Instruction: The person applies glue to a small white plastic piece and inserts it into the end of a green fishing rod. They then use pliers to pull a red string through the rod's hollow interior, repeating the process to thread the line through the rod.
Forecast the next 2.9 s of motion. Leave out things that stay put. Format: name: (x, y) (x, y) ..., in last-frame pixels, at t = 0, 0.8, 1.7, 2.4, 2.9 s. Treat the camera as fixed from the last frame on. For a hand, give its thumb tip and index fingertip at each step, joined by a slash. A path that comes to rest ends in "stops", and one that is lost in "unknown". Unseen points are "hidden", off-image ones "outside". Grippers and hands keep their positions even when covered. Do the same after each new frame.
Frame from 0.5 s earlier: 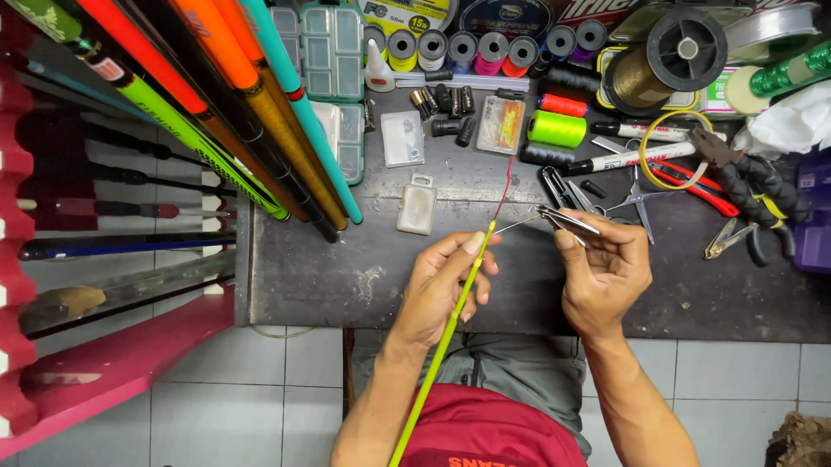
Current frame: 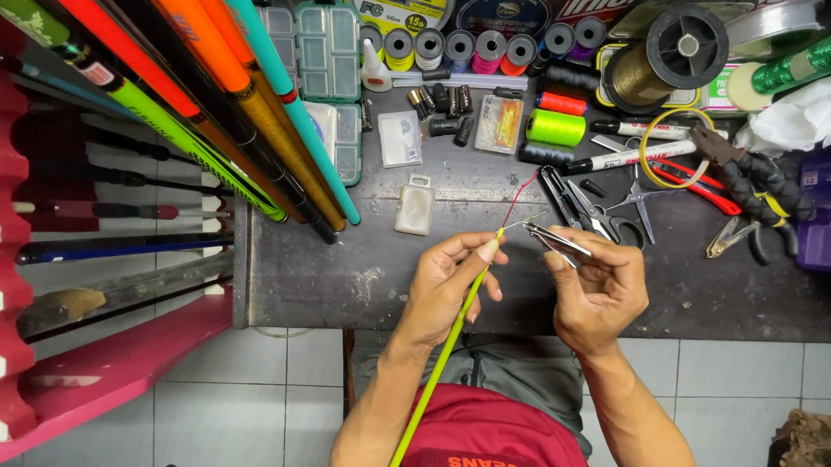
metal nail clipper: (556, 241) (535, 253) stops
right hand: (552, 255)/(583, 247) (534, 265)/(560, 253) (529, 266)/(555, 254) stops

